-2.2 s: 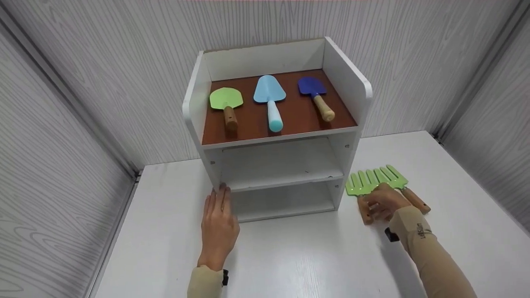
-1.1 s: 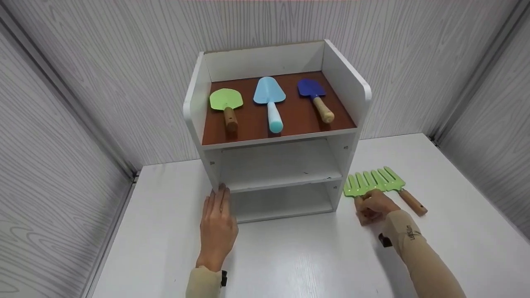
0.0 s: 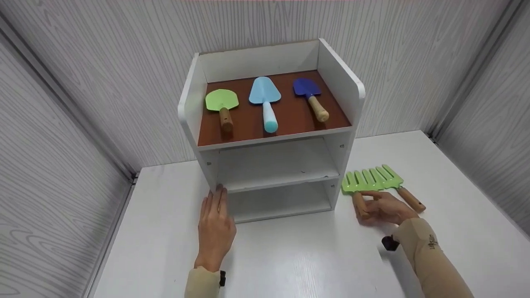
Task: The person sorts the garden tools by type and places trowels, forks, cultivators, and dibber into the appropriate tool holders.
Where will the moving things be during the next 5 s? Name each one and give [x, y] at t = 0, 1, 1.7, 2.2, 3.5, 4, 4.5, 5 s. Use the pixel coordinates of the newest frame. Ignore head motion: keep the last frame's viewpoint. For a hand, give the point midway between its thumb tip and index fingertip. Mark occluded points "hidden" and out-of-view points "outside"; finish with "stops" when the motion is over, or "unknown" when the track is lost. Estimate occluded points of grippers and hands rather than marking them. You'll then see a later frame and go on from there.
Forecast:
green garden fork with wooden handle: [355, 195] [362, 191] [367, 191] [372, 196] [362, 205] [355, 207] [343, 204] [327, 197]
right hand: [356, 198] [365, 199] [368, 200] [376, 208] [369, 217] [361, 219] [351, 215] [333, 209]

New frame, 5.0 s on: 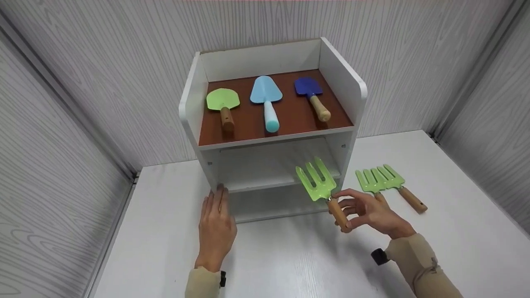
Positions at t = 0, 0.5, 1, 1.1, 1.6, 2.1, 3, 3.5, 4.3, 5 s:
green garden fork with wooden handle: [328, 197] [318, 193] [307, 189] [304, 187] [292, 184] [279, 180] [246, 171] [238, 168] stops
right hand: [334, 209] [327, 205] [315, 200] [313, 199] [299, 193] [285, 188] [247, 177] [235, 179] [274, 182] [304, 189]

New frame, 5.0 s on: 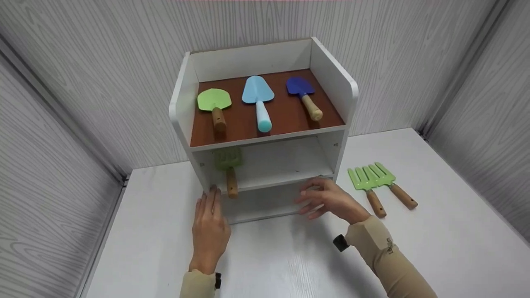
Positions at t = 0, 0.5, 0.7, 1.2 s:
right hand: [297, 189] [319, 192] [327, 194] [347, 191]

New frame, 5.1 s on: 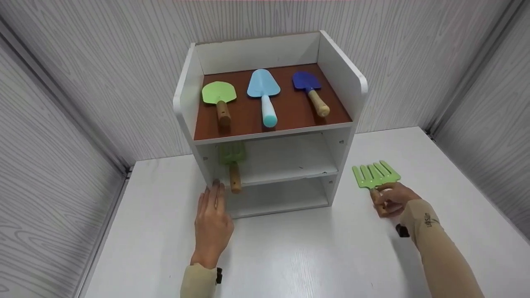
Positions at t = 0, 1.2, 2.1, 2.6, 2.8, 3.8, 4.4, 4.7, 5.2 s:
right hand: [373, 194] [374, 194] [371, 194] [368, 194] [369, 197] [368, 201] stops

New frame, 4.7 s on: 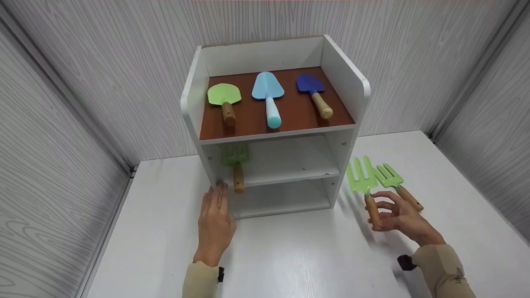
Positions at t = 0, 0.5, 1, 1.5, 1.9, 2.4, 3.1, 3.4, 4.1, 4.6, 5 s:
green garden fork with wooden handle: [367, 192] [368, 192] [369, 193] [365, 196] [359, 197] [346, 198] [326, 196] [323, 194] [310, 187] [295, 176] [289, 167]
right hand: [370, 206] [369, 207] [372, 209] [368, 210] [362, 210] [351, 211] [332, 208] [328, 207] [315, 200] [299, 187] [293, 175]

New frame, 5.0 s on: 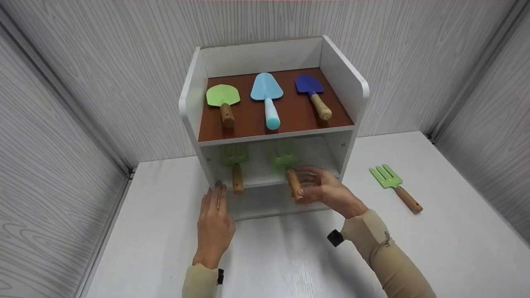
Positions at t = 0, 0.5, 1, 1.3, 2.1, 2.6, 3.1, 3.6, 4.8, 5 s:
green garden fork with wooden handle: [288, 168] [283, 161] [276, 159] stops
right hand: [292, 176] [286, 168] [278, 165] [276, 167] [303, 175] [321, 182] [345, 187] [357, 187] [388, 185] [392, 184]

